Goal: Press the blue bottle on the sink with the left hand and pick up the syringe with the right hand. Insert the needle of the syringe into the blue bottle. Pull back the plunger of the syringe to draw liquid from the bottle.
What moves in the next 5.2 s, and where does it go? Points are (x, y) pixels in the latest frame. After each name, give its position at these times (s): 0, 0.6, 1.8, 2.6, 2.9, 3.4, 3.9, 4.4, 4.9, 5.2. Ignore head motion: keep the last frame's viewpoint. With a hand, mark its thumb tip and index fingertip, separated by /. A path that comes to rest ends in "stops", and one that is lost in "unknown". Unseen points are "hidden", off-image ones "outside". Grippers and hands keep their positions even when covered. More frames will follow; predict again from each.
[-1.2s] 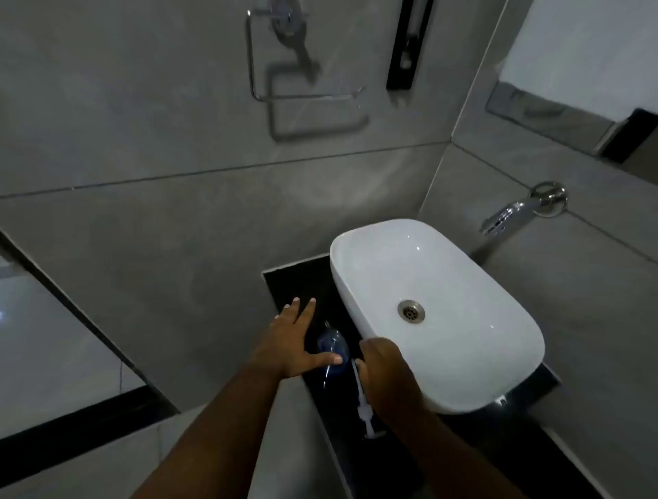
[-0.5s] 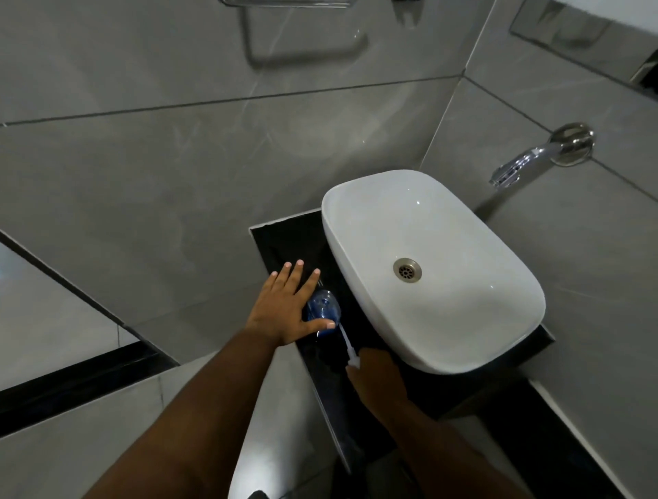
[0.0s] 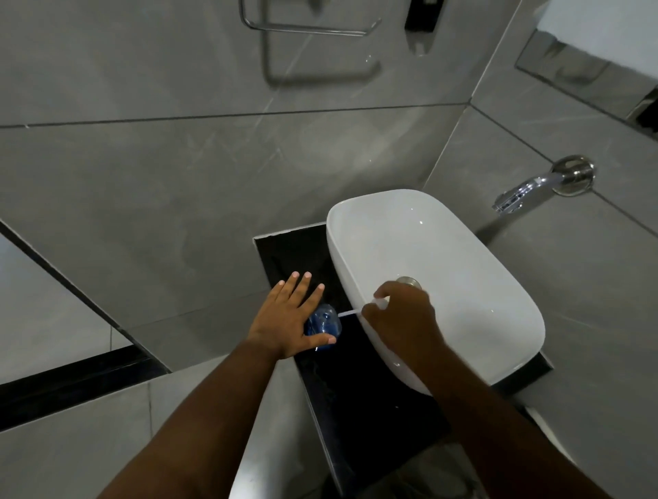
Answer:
white pump dispenser with tube (syringe): (376, 306) (333, 305) (329, 309) stops
right hand: (370, 304)/(377, 301) (331, 308)/(330, 299) (324, 322)/(325, 298) (329, 315)/(335, 312) (327, 316)/(330, 309) (327, 319)/(336, 313) (331, 314)/(331, 301) (324, 316)/(331, 308) (321, 317)/(326, 303) (319, 318)/(324, 311)

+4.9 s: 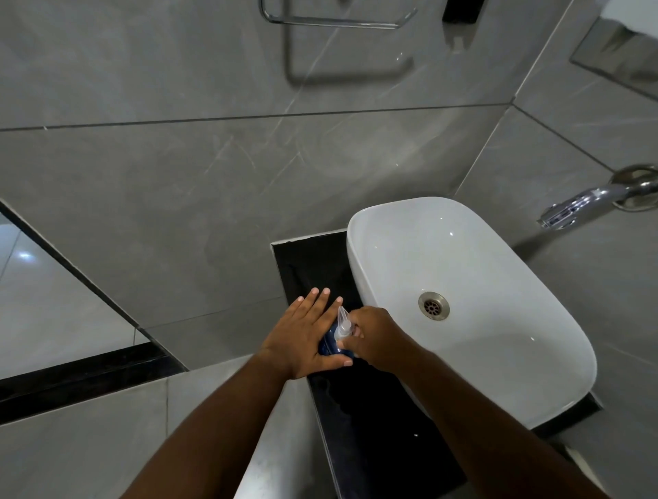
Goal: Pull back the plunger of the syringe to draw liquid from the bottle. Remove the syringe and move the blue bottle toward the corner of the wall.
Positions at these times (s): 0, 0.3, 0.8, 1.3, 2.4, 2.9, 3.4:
blue soap bottle: (333, 343) (331, 342) (330, 341) (336, 343) (330, 343) (294, 261) (290, 241)
white pump dispenser with tube (syringe): (343, 326) (342, 326) (342, 324) (342, 331) (339, 326) (299, 242) (291, 223)
left hand: (349, 357)/(341, 297) (349, 359)/(339, 297) (347, 358)/(341, 296) (348, 357)/(341, 296) (346, 365)/(323, 314) (303, 274)/(293, 245) (297, 255)/(285, 226)
right hand: (337, 336)/(342, 319) (334, 337)/(340, 329) (332, 333)/(341, 331) (343, 330)/(342, 319) (341, 338)/(345, 334) (303, 256)/(305, 257) (289, 196)/(294, 208)

